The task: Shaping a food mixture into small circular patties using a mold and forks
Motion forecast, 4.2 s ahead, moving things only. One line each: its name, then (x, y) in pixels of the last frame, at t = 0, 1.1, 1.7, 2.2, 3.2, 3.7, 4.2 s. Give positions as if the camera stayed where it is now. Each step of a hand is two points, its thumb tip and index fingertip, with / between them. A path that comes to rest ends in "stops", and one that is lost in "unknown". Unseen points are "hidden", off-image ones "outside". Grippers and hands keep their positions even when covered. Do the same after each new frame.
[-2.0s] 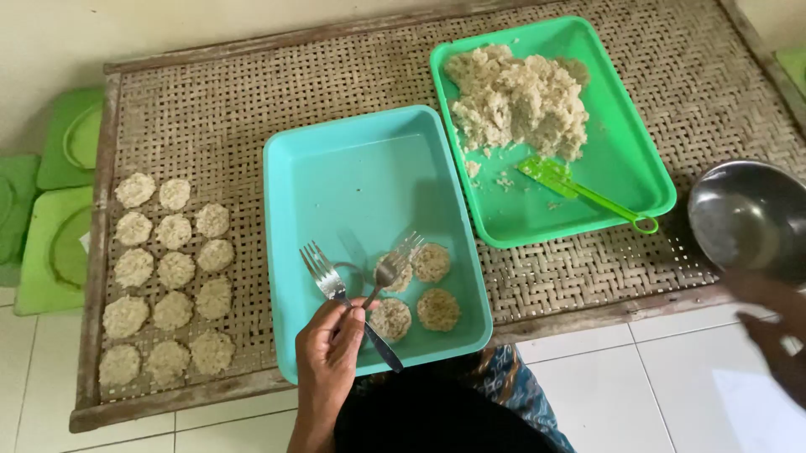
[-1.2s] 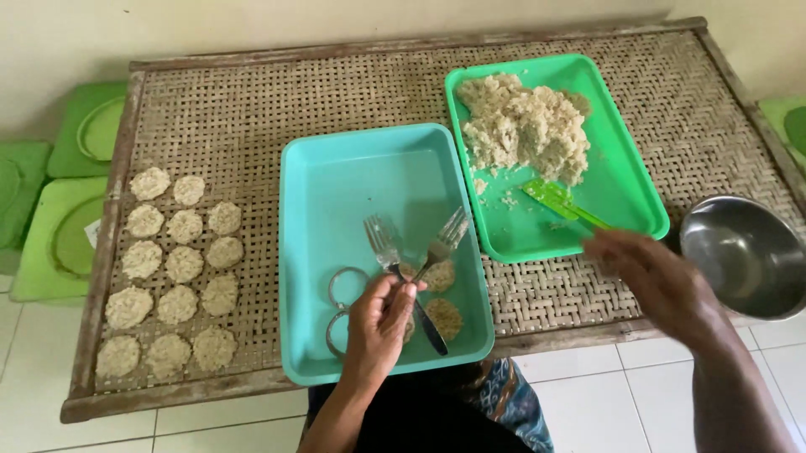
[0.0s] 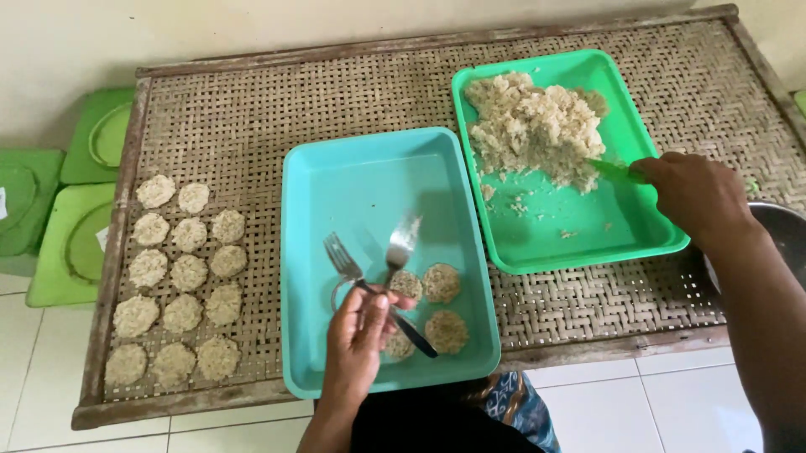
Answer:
large metal fork: (374, 292) (292, 316) (290, 324) (285, 327) (266, 342) (261, 345) (269, 342)
small metal fork: (390, 273) (301, 293) (303, 299) (295, 303) (278, 313) (273, 317) (282, 314)
green plastic spatula: (626, 172) (592, 183) (588, 189) (556, 222) (406, 306) (382, 320) (384, 316)
clump of sticky rice: hidden hidden (518, 186) (503, 205) (370, 320) (352, 335) (349, 326)
left hand: (382, 301)/(396, 299) (301, 321)/(312, 320) (303, 327)/(312, 324) (298, 329)/(308, 326) (279, 346)/(287, 343) (270, 348)/(282, 346) (279, 345)/(290, 342)
right hand: (670, 191)/(637, 174) (603, 181)/(588, 173) (585, 193)/(584, 181) (554, 224)/(548, 215) (418, 317)/(404, 298) (393, 325)/(371, 316) (397, 322)/(374, 313)

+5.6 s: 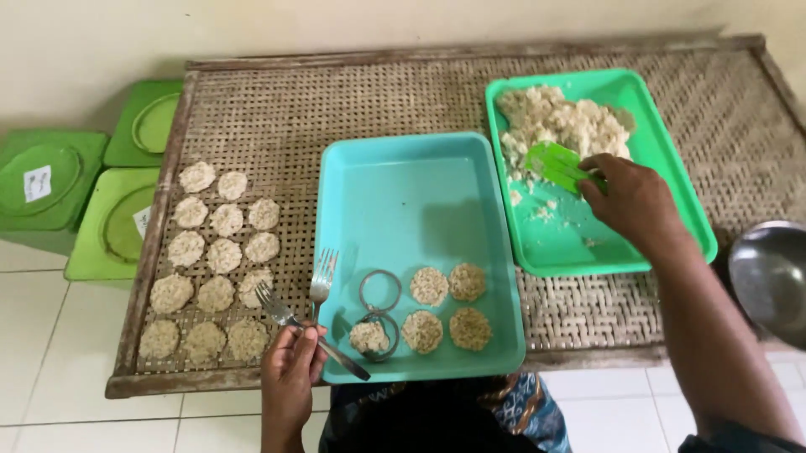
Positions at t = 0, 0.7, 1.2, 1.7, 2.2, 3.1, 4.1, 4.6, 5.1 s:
small metal fork: (316, 305) (315, 293) (318, 297) (326, 298) (331, 302) stops
green plastic spatula: (589, 182) (581, 207) (570, 182) (622, 210) (613, 147) (584, 167) (615, 175) (596, 168) (622, 184)
left hand: (310, 331)/(323, 334) (310, 323)/(323, 324) (312, 325)/(323, 325) (320, 325)/(332, 327) (323, 329)/(334, 330) stops
right hand: (588, 189)/(590, 168) (565, 212)/(552, 203) (554, 183)/(548, 172) (619, 219)/(608, 193) (627, 159)/(606, 144) (586, 174)/(576, 165) (630, 194)/(609, 167) (606, 178)/(586, 161) (620, 190)/(623, 171)

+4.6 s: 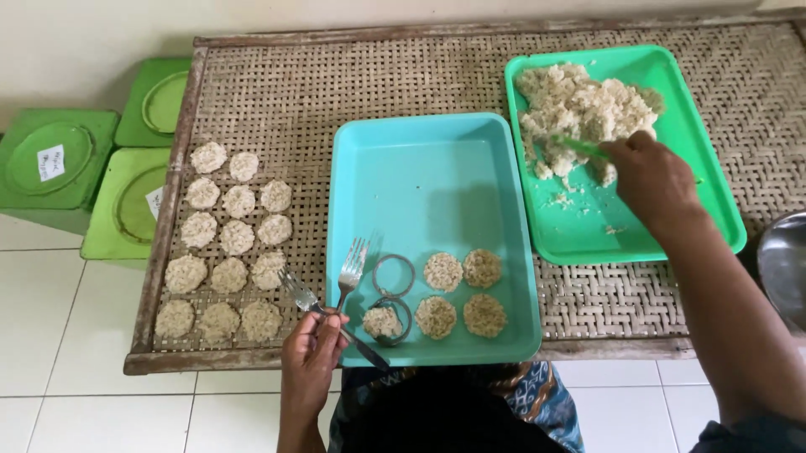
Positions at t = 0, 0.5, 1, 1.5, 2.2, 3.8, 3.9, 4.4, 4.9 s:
large metal fork: (330, 320) (333, 320) (333, 321) (332, 320) (328, 327) (331, 324) (343, 321) (431, 291) (472, 261)
green plastic spatula: (615, 156) (644, 173) (590, 192) (593, 191) (484, 241) (584, 206) stops
clump of sticky rice: hidden (551, 165) (540, 170) (543, 154) (422, 243) (384, 275) stops
right hand: (625, 167)/(604, 150) (639, 180)/(643, 160) (586, 190)/(589, 184) (588, 189)/(583, 183) (484, 252)/(477, 231) unknown

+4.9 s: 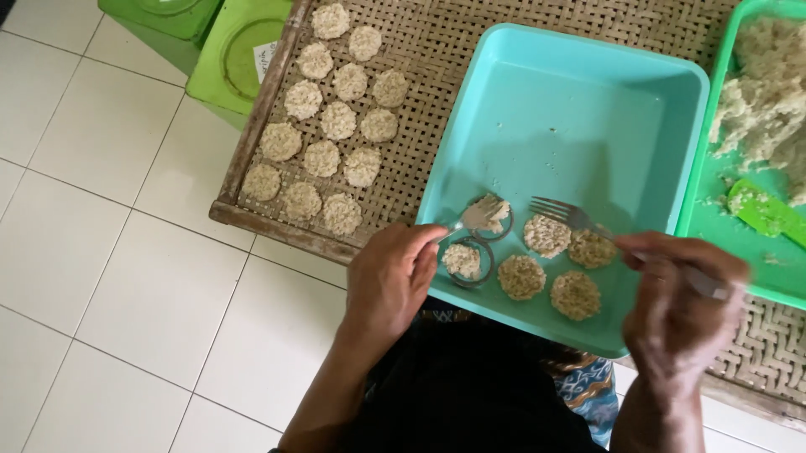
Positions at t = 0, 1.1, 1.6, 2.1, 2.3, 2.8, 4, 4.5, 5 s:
large metal fork: (623, 244) (559, 234) (572, 240) (560, 254) (580, 248) (561, 234) (555, 231) (546, 230) (550, 226)
small metal fork: (455, 226) (463, 230) (468, 235) (471, 238) (466, 237) (455, 222) (443, 230) (448, 224) (451, 223)
left hand: (432, 245)/(438, 234) (441, 248)/(449, 237) (448, 251)/(456, 239) (452, 253)/(457, 245) (449, 252)/(454, 242) (436, 237)/(441, 228) (425, 245)/(432, 235) (430, 241)/(436, 230) (434, 239)/(439, 230)
right hand: (657, 249)/(678, 244) (585, 253)/(590, 250) (594, 265)/(593, 253) (575, 268)/(579, 255) (599, 265)/(598, 259) (582, 258)/(580, 251) (579, 253)/(580, 250) (570, 255)/(570, 249) (572, 250)/(570, 244)

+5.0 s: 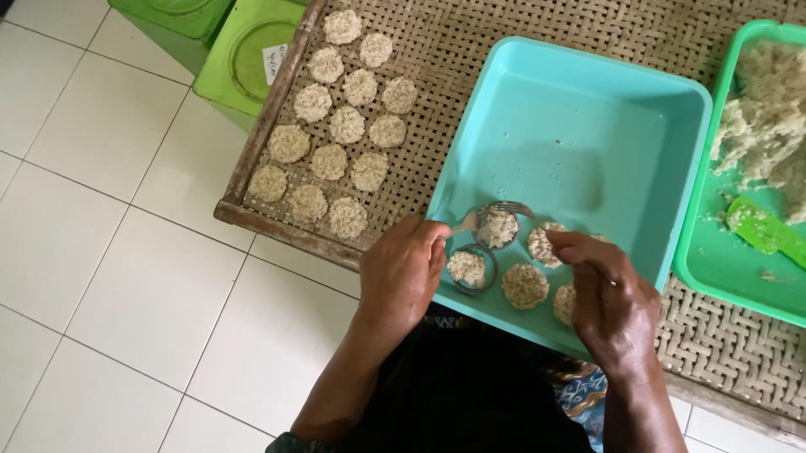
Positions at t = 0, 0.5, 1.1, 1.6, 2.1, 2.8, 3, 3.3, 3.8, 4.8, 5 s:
large metal fork: (552, 235) (552, 241) (554, 236) (548, 232) (547, 231) (563, 245) (567, 248) (558, 248) (564, 250) stops
small metal fork: (455, 230) (447, 244) (438, 239) (445, 235) (447, 235) (455, 247) (453, 250) (452, 248) (452, 249) (443, 245) (448, 253)
left hand: (438, 246)/(443, 237) (428, 259)/(438, 249) (424, 253)/(429, 246) (426, 252)/(433, 241) (427, 251)/(435, 241) (436, 261)/(442, 251) (435, 263)/(441, 253) (434, 262)/(440, 251) (431, 263)/(437, 253) (424, 262)/(430, 253) (430, 263)/(435, 259)
right hand: (572, 259)/(572, 253) (584, 259)/(580, 254) (581, 253)/(582, 244) (569, 254)/(568, 243) (569, 249)/(570, 242) (597, 261)/(595, 257) (601, 263)/(595, 254) (593, 265)/(589, 255) (597, 266)/(595, 259) (591, 274)/(586, 264) (595, 274)/(590, 267)

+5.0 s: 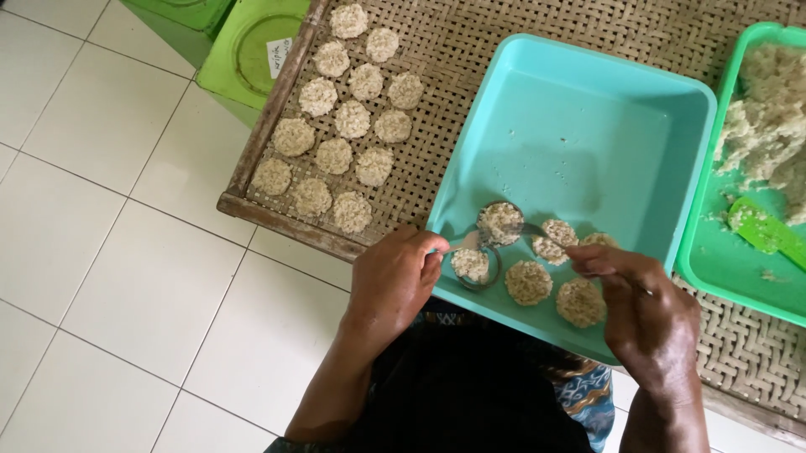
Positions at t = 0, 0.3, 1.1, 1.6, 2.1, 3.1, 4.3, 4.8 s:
large metal fork: (570, 252) (558, 247) (549, 239) (563, 240) (570, 228) (532, 220) (537, 231) (555, 249)
small metal fork: (453, 248) (453, 248) (451, 239) (461, 247) (447, 237) (422, 232) (417, 233) (443, 235)
left hand: (435, 258)/(440, 253) (432, 258)/(439, 252) (432, 253)/(437, 243) (443, 258)/(448, 250) (431, 251)/(434, 243) (403, 248)/(407, 241) (397, 250)/(403, 240) (423, 252)/(428, 241)
right hand: (601, 271)/(597, 263) (585, 268)/(583, 257) (576, 258)/(573, 249) (594, 259)/(593, 251) (598, 249)/(594, 242) (557, 239)/(554, 231) (563, 249)/(555, 242) (585, 263)/(583, 255)

